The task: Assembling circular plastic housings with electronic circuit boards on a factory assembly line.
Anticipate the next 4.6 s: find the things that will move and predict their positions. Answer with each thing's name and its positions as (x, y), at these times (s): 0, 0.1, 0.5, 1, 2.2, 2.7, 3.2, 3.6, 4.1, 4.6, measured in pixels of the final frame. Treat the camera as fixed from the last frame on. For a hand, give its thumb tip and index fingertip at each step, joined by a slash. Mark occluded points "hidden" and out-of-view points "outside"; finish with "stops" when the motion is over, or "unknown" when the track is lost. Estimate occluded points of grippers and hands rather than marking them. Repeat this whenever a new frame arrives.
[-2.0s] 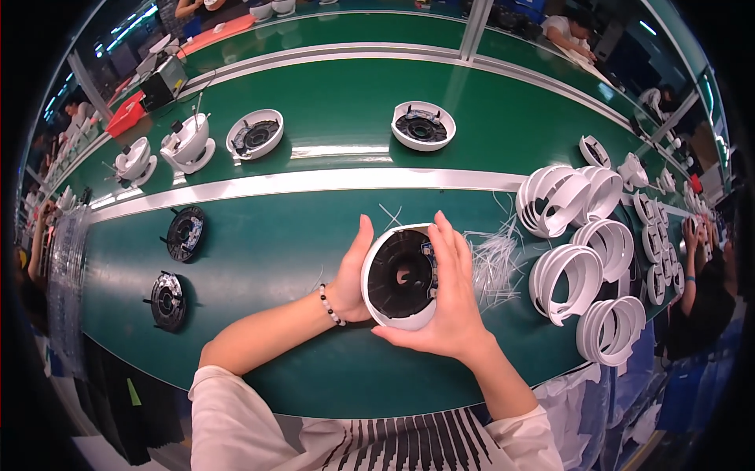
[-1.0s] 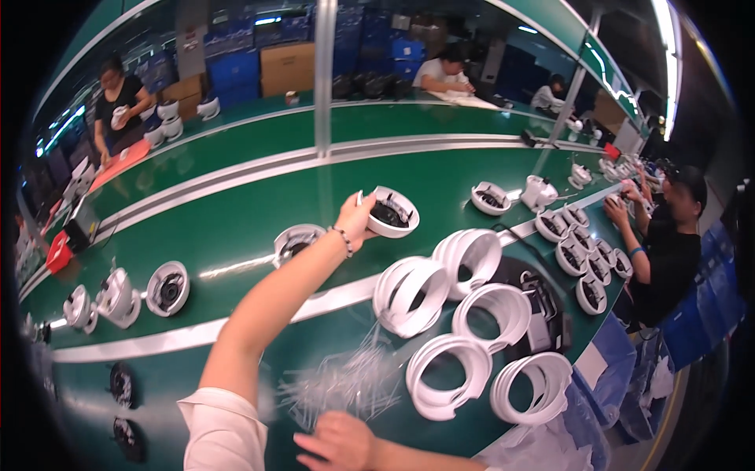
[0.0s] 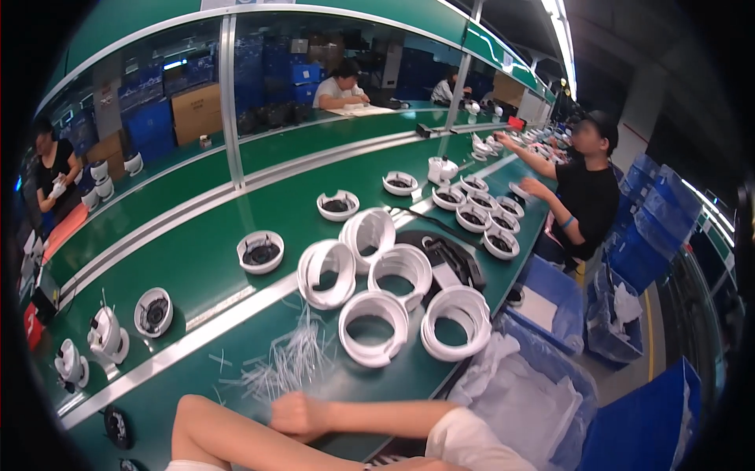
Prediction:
black disc with circuit board: (117, 426) (117, 426) (117, 426) (117, 426) (106, 393) (149, 381) (137, 377) (142, 408) (134, 420) (129, 430)
white plastic housing ring: hidden hidden hidden (354, 339) (283, 416) outside outside (139, 399) (132, 420) (128, 431)
right hand: (277, 437)/(282, 426) (275, 449)/(287, 440) outside (356, 323)/(367, 302) (311, 440)/(289, 419) outside outside/(167, 443) (133, 434)/(142, 362) (136, 457)/(114, 387) (137, 464)/(100, 394)

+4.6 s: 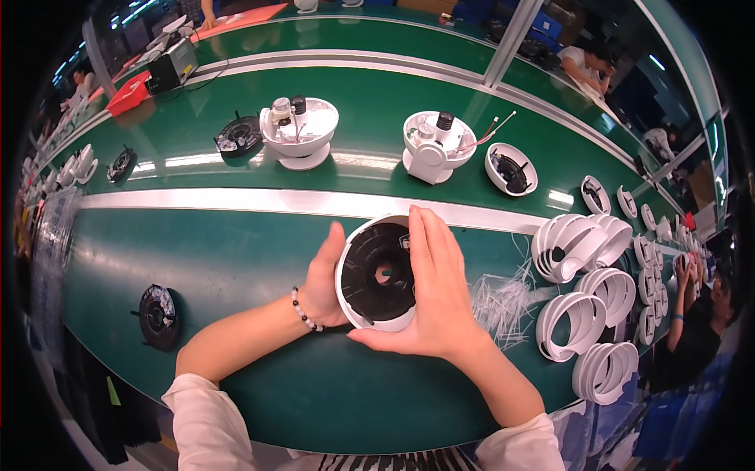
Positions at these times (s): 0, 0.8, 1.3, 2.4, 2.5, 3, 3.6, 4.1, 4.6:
black disc with circuit board: (382, 272) (344, 349) (309, 339) stops
white plastic housing ring: (383, 274) (348, 351) (308, 341) stops
black disc with circuit board: (239, 137) (239, 137) (239, 137) (239, 137) (239, 137) (274, 136) (323, 222) (316, 244) (322, 242)
white plastic housing ring: hidden (541, 338) (538, 326) (413, 400) (409, 400) (428, 381) (359, 227) (332, 250) (334, 249)
left hand: (327, 213)/(410, 232) (358, 325)/(377, 311) (283, 285)/(313, 249) (271, 127)/(259, 103) (276, 129)/(264, 105) (270, 140)/(262, 129) (296, 182)/(365, 204) (306, 198)/(357, 210) (310, 193)/(363, 204)
right hand: (362, 328)/(419, 213) (491, 371)/(507, 354) (549, 314)/(552, 303) (436, 444)/(429, 432) (423, 445)/(422, 412) (404, 440)/(472, 336) (334, 263)/(415, 192) (308, 304)/(388, 195) (311, 307)/(364, 200)

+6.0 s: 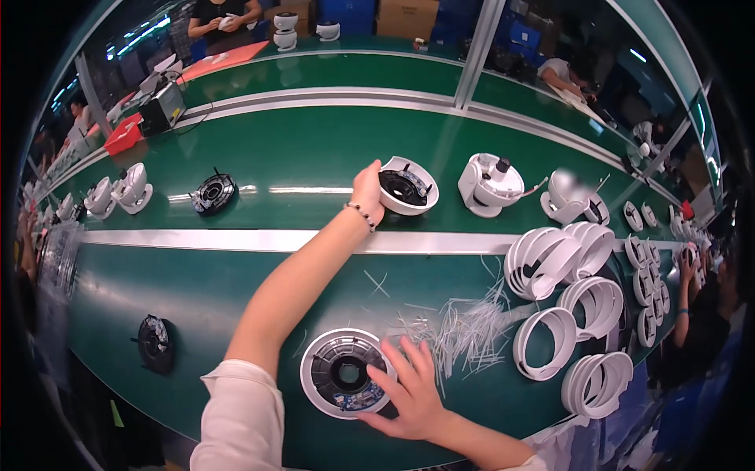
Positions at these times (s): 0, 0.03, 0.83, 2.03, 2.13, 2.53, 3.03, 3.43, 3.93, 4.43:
black disc with circuit board: (348, 372) (348, 372) (339, 374) (214, 187) stops
white plastic housing ring: (348, 373) (348, 373) (338, 375) (214, 185) stops
black disc with circuit board: (403, 186) (405, 186) (483, 192) stops
white plastic housing ring: (406, 186) (407, 186) (484, 190) stops
black disc with circuit board: (214, 194) (214, 194) (214, 194) (214, 194) (214, 194) (324, 193) (415, 199) (381, 200) (386, 249) (387, 253)
white plastic housing ring: (545, 343) (545, 343) (545, 343) (545, 343) (545, 343) (545, 343) (546, 349) (459, 399) (416, 407) (419, 402)
left hand: (376, 162)/(385, 167) (378, 159)/(385, 165) (350, 351)/(366, 330) (199, 177)/(183, 163) (227, 177)/(234, 153) (287, 182)/(289, 155) (365, 195)/(365, 180) (362, 194)/(361, 183) (382, 242)/(380, 227) (389, 260)/(382, 220)
right hand: (363, 413)/(374, 365) (362, 412)/(371, 367) (385, 421)/(386, 395) (453, 396)/(468, 373) (480, 384)/(498, 365) (555, 352)/(566, 349) (539, 338)/(544, 346) (468, 450)/(488, 432) (433, 419)/(458, 396) (404, 441)/(428, 366)

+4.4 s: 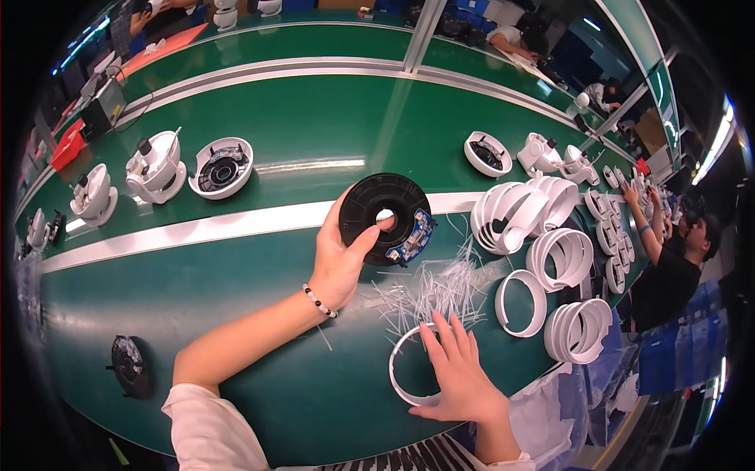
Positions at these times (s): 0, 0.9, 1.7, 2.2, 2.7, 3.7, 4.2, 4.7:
black disc with circuit board: (385, 219) (394, 294) (377, 275) (361, 285) (346, 299) (407, 121) (450, 139) (429, 125)
white plastic housing ring: (427, 365) (438, 268) (406, 283) (364, 288) (343, 299) (408, 120) (451, 139) (429, 125)
left hand: (379, 227)/(365, 187) (389, 290)/(421, 249) (346, 234)/(398, 239) (316, 223)/(400, 248) (332, 315)/(361, 249) (380, 112)/(389, 122) (434, 116)/(414, 116) (340, 460)/(359, 453)
right hand: (419, 406)/(429, 328) (424, 312)/(481, 231) (384, 343)/(460, 244) (333, 339)/(420, 234) (302, 337)/(401, 268) (344, 374)/(351, 354) (381, 349)/(392, 326) outside

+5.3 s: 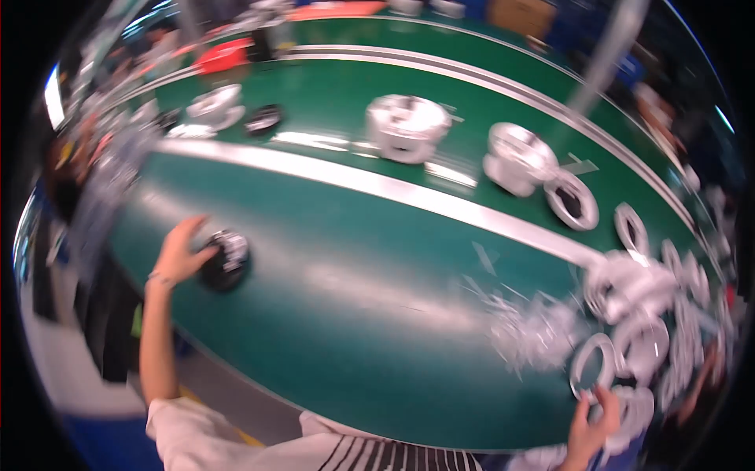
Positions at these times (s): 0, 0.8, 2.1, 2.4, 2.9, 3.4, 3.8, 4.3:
black disc with circuit board: (224, 260) (406, 239) (420, 248) (426, 242) (463, 274) (458, 291) (431, 285) (405, 287)
white plastic housing ring: (592, 367) (584, 366) (453, 391) (461, 396) (519, 368) (479, 300) (452, 293) (406, 291)
left hand: (213, 253)/(209, 220) (400, 187)/(411, 202) (416, 223)/(439, 222) (411, 215)/(440, 217) (445, 241)/(467, 242) (435, 234)/(478, 270) (426, 233)/(464, 262) (396, 225)/(446, 264)
right hand: (576, 399)/(593, 388) (567, 375)/(573, 377) (435, 399)/(483, 357) (411, 416)/(491, 366) (466, 403)/(565, 342) (425, 343)/(533, 277) (406, 341)/(514, 270) (363, 328)/(455, 264)

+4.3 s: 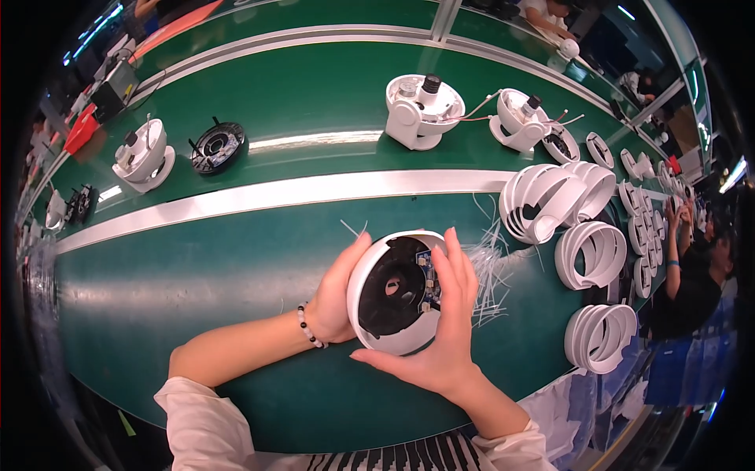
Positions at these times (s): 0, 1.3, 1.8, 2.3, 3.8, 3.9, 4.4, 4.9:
black disc with circuit board: (394, 288) (303, 286) (264, 282) (279, 194) (223, 133) stops
white plastic housing ring: (399, 293) (323, 278) (285, 276) (287, 191) (224, 131) stops
black disc with circuit board: (218, 147) (218, 147) (218, 147) (218, 147) (212, 179) (201, 190) (179, 201) (169, 209)
white plastic housing ring: hidden hidden hidden hidden (213, 390) (210, 392) (195, 382) (173, 379)
left hand: (355, 223)/(422, 244) (299, 219)/(341, 228) (283, 216)/(320, 234) (263, 154)/(294, 157) (191, 159)/(198, 148) (180, 169)/(188, 157) (158, 180)/(168, 166) (149, 189)/(158, 174)
right hand: (366, 347)/(442, 245) (343, 321)/(336, 307) (344, 310)/(328, 289) (364, 269)/(360, 229) (244, 424)/(219, 379) (233, 436)/(206, 367) (198, 426)/(203, 351) (185, 419)/(166, 344)

